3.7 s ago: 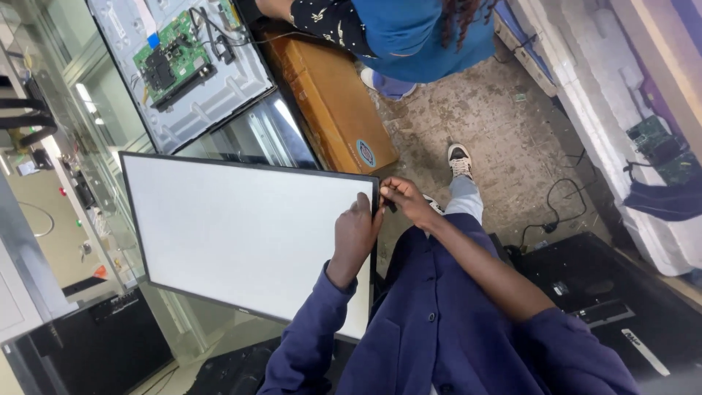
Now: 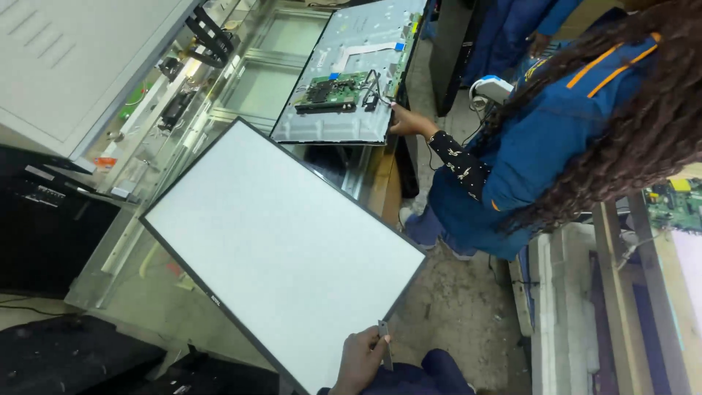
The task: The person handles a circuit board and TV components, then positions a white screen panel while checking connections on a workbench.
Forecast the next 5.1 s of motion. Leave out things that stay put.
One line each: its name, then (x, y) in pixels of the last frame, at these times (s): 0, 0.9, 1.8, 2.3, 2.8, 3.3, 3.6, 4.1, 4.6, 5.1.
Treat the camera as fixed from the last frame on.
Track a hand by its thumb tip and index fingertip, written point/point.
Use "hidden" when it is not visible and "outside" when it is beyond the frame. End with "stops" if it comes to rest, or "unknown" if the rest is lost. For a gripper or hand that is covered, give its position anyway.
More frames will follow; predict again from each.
white screen panel with black frame: (285, 258) (300, 233) (310, 225) (317, 226) (313, 228) (322, 228) (321, 227) (325, 226) (330, 226) (332, 228)
small flat metal pry tool: (385, 345) (431, 301) (416, 282) (422, 276) (419, 278) (430, 270) (428, 277) (422, 280) (426, 275) (434, 269)
left hand: (391, 334)/(377, 349) (414, 298)/(403, 291) (405, 287)/(399, 284) (407, 287)/(401, 283) (408, 286)/(403, 283) (407, 298)/(401, 294) (413, 292)/(406, 286) (415, 288)/(408, 285) (415, 287)/(408, 286) (421, 287)/(412, 283)
right hand: outside (432, 289)/(424, 288) (416, 269)/(413, 269) (420, 265)/(416, 269) (416, 269)/(412, 268) (434, 251)/(428, 252) (434, 265)/(427, 265) (424, 267)/(420, 265) (424, 264)/(423, 266) (432, 260)/(429, 264)

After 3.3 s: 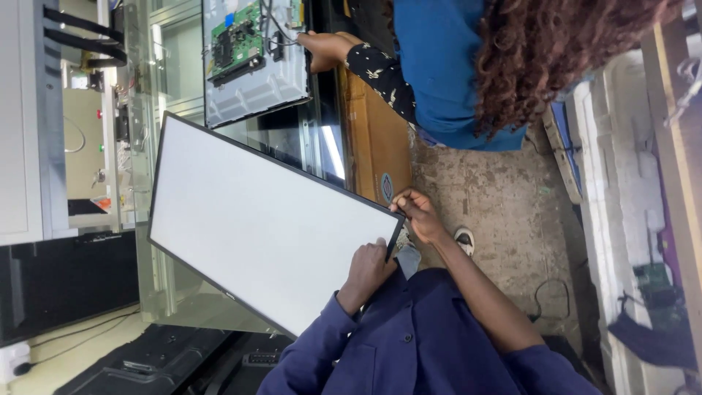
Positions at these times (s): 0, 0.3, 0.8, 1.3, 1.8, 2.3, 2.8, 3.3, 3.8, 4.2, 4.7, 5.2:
white screen panel with black frame: (269, 225) (268, 224) (271, 222) (273, 222) (275, 224) (271, 239) (266, 247) (259, 258) (248, 247) (266, 248) (282, 254) (293, 252)
small flat metal pry tool: (403, 213) (408, 217) (403, 221) (403, 217) (407, 210) hidden hidden hidden (412, 297) (405, 322) (403, 325) (398, 317)
left hand: (388, 251)/(380, 248) (390, 244)/(381, 241) (389, 241)/(382, 240) (388, 241)/(382, 241) (394, 240)/(385, 237) (280, 317)/(279, 323) (298, 328)/(299, 337) (315, 336)/(319, 336) (384, 333)/(369, 326) (400, 326)/(386, 318) (394, 319)/(386, 321) (398, 302)/(383, 314)
right hand: (401, 191)/(396, 192) (409, 202)/(404, 203) (400, 207)/(396, 205) (397, 206)/(398, 208) (401, 202)/(401, 205) (410, 197)/(409, 200) (389, 196)/(399, 191) (370, 173)/(378, 167) (414, 283)/(400, 286) (401, 309)/(397, 313) (398, 315)/(396, 320) (394, 309)/(392, 313)

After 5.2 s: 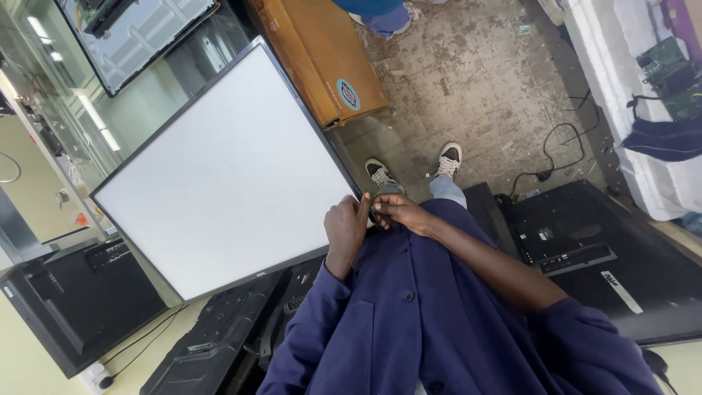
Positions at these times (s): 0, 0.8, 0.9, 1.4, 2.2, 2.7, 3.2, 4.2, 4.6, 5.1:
white screen panel with black frame: (234, 181) (226, 189) (224, 192) (216, 207) (199, 216) stops
small flat metal pry tool: (378, 214) (385, 205) (381, 202) (344, 162) (350, 185) (343, 179) stops
left hand: (368, 195)/(358, 214) (364, 204)/(355, 216) (363, 210)/(355, 219) (353, 238)/(345, 246) (339, 196)/(321, 197) (337, 183)/(327, 184) stops
right hand: (371, 207)/(371, 212) (375, 197)/(375, 201) (370, 192)/(369, 196) (332, 150)/(333, 156) (342, 187)/(337, 189) (336, 169)/(334, 173) (334, 168)/(334, 168) (333, 172)/(332, 175) stops

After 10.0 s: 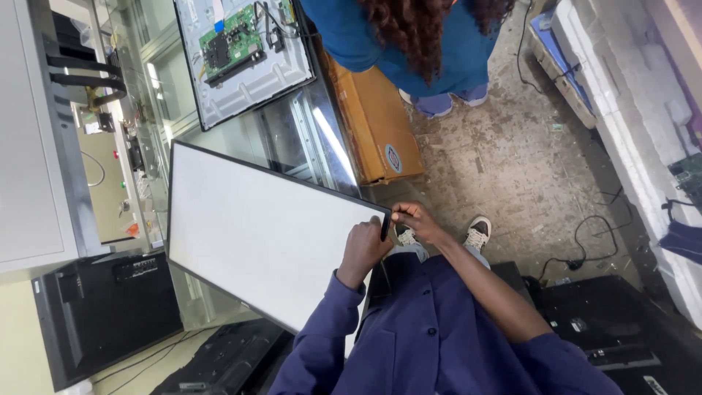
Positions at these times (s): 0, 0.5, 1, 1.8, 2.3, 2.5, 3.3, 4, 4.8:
white screen panel with black frame: (270, 236) (264, 254) (248, 242) (263, 251) (262, 247) (263, 246) (263, 248) (266, 251) (270, 252)
small flat metal pry tool: (399, 218) (398, 233) (383, 251) (376, 258) (375, 256) (376, 258) (376, 258) (393, 272) (408, 278)
left hand: (383, 234)/(377, 233) (384, 281)/(375, 276) (359, 238)/(347, 250) (365, 265)/(365, 275) (366, 267)/(365, 276) (366, 266)/(365, 276) stops
right hand: (388, 214)/(388, 219) (386, 241)/(388, 246) (369, 241)/(369, 245) (361, 253)/(363, 254) (363, 251)/(364, 253) (363, 251)/(364, 253) (361, 253)/(362, 253) (377, 270)/(380, 271) (389, 277)/(390, 279)

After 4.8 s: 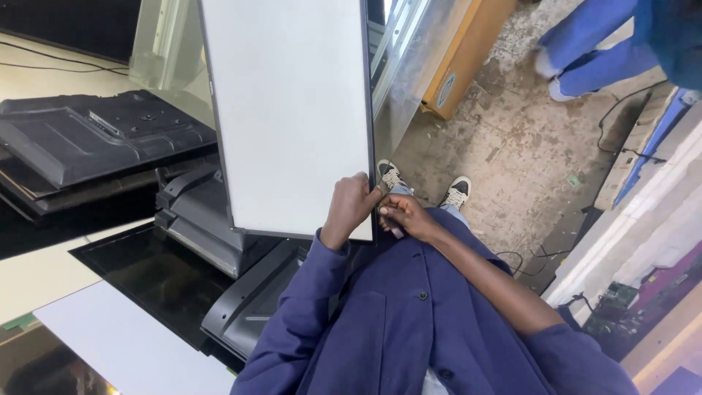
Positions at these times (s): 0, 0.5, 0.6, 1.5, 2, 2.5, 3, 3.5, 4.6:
white screen panel with black frame: (288, 99) (294, 98) (294, 101) (295, 100) (298, 102) (296, 101) (300, 100) (296, 94) (371, 114)
small flat metal pry tool: (393, 225) (398, 230) (400, 230) (402, 237) (411, 235) (415, 234) (416, 229) (425, 232) (431, 206)
left hand: (377, 189)/(364, 198) (379, 187)/(368, 195) (382, 186)/(369, 194) (385, 181)/(375, 188) (389, 176)/(380, 185) (403, 196)/(390, 198) (408, 195)/(394, 197) (413, 184)/(401, 190) (431, 202)/(445, 203)
right hand: (378, 211)/(376, 213) (383, 218)/(382, 220) (386, 217)/(384, 219) (392, 227)/(389, 233) (399, 223)/(399, 229) (404, 218)/(403, 223) (407, 221)/(407, 225) (413, 218)/(411, 221) (433, 205)/(426, 202)

